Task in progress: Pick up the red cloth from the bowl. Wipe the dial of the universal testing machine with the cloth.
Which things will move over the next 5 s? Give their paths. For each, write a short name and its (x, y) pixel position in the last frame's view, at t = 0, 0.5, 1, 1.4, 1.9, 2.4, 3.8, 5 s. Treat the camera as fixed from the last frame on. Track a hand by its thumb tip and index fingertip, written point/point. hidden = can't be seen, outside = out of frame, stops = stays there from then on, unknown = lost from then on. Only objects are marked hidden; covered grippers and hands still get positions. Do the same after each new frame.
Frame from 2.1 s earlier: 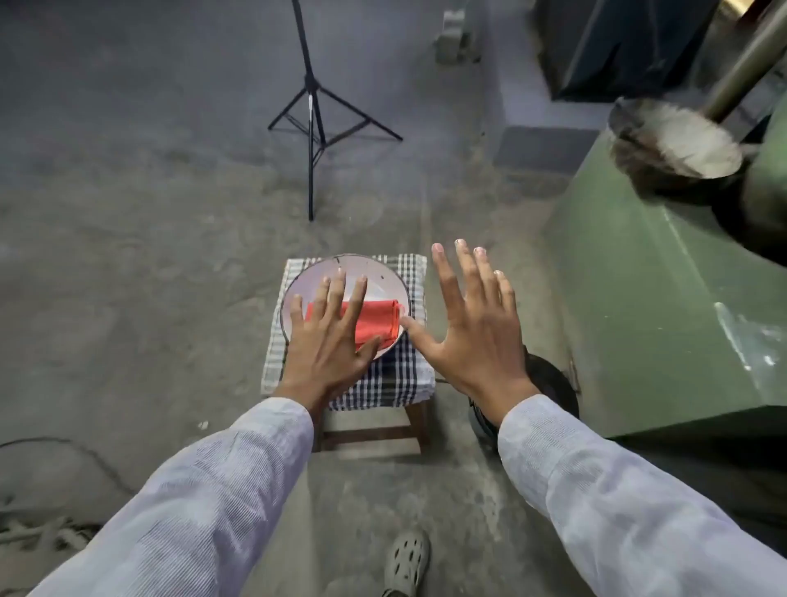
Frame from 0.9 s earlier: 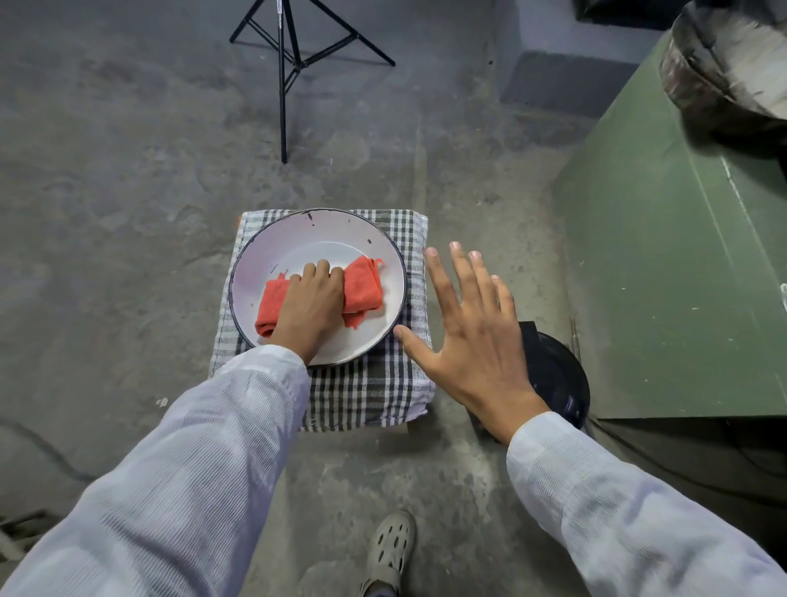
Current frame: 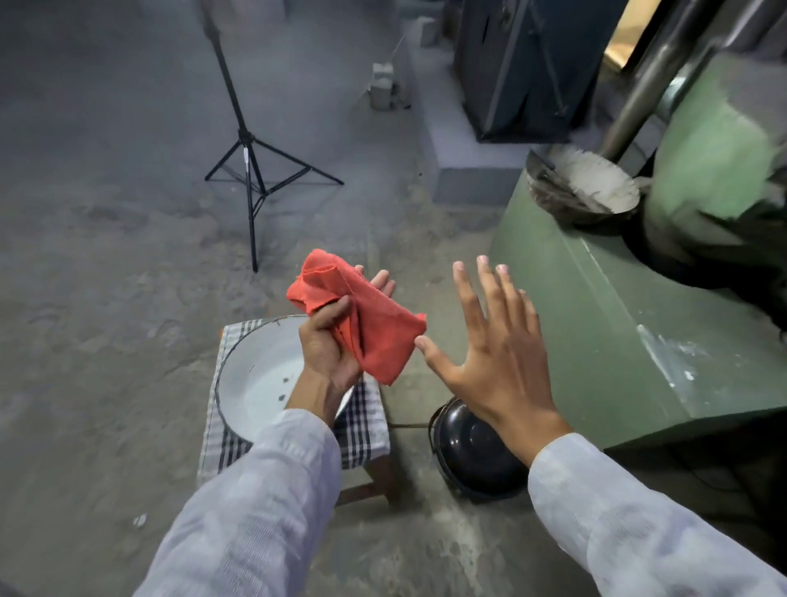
red cloth: (358, 314) outside hidden hidden hidden hidden hidden hidden
left hand: (361, 303)/(377, 276) outside unknown
right hand: (429, 334)/(471, 260) outside unknown

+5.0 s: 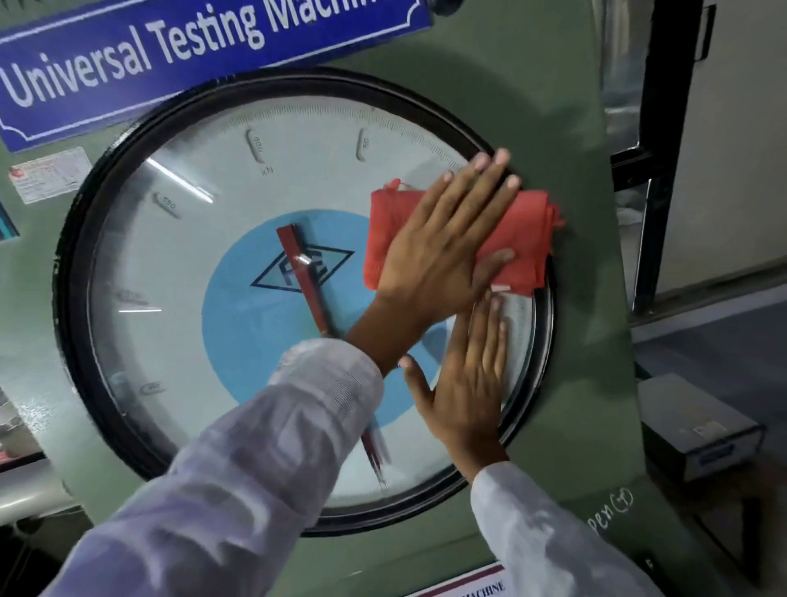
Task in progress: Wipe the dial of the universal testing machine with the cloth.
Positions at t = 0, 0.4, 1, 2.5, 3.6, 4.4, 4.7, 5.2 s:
red cloth: (461, 240) (210, 201) (356, 199) (125, 197) (417, 123) (149, 162) (366, 113) (523, 246)
left hand: (494, 234)/(482, 164) (246, 171)/(176, 122) (383, 184)/(359, 119) (133, 175)/(32, 123) (456, 118)/(402, 100) (185, 132)/(133, 100) (431, 129)/(414, 79) (555, 277)/(537, 236)
right hand: (411, 347)/(476, 303) (409, 346)/(476, 299) (403, 339)/(474, 288) (361, 275)/(417, 192) (366, 276)/(432, 213) (397, 334)/(446, 275) (398, 355)/(449, 298) (401, 370)/(449, 316)

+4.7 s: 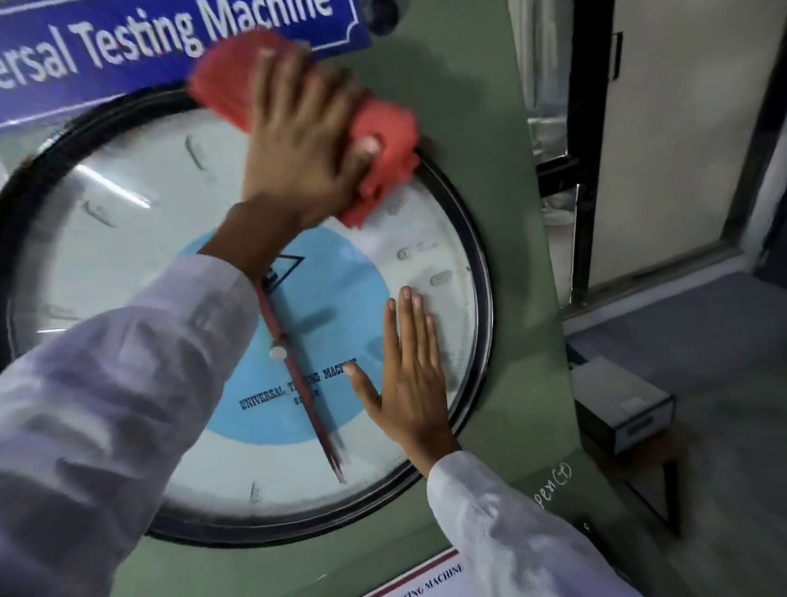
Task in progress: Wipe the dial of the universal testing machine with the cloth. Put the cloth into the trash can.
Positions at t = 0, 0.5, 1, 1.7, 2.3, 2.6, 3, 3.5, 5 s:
red cloth: (310, 123) (464, 248) (230, 116) (11, 260) outside outside hidden hidden hidden
left hand: (373, 140)/(356, 92) (492, 275)/(476, 239) (250, 83)/(205, 78) (97, 274)/outside outside outside unknown
right hand: (353, 356)/(399, 299) (356, 370)/(400, 316) (333, 323)/(374, 253) (304, 316)/(360, 242) (208, 326)/(267, 224) (50, 394)/(92, 263) outside unknown

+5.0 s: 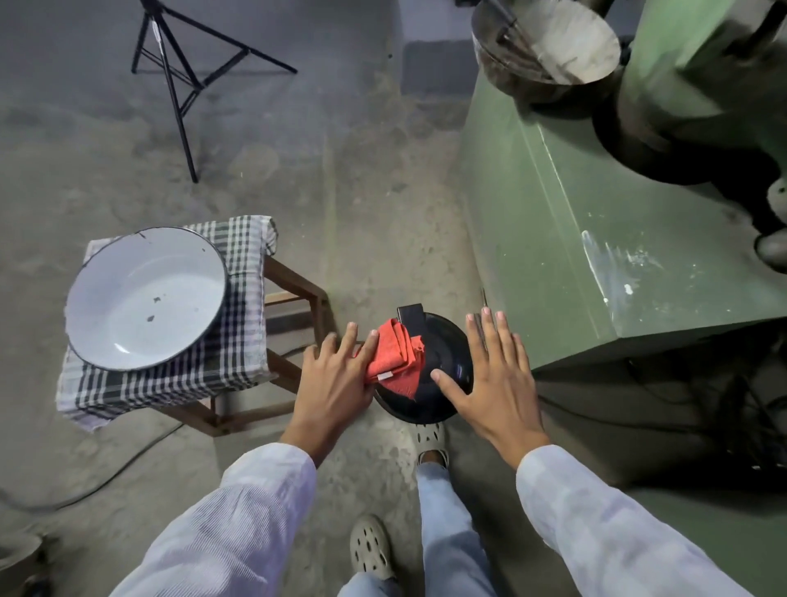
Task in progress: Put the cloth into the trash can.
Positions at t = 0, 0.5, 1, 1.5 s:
red cloth: (391, 357) (424, 364) (433, 361) (444, 358)
left hand: (369, 380)/(370, 331) (398, 376)/(411, 341) (423, 373)/(434, 337) (440, 345)/(426, 304)
right hand: (439, 368)/(476, 314) (450, 343)/(485, 299) (465, 351)/(497, 312) (464, 339)/(500, 293)

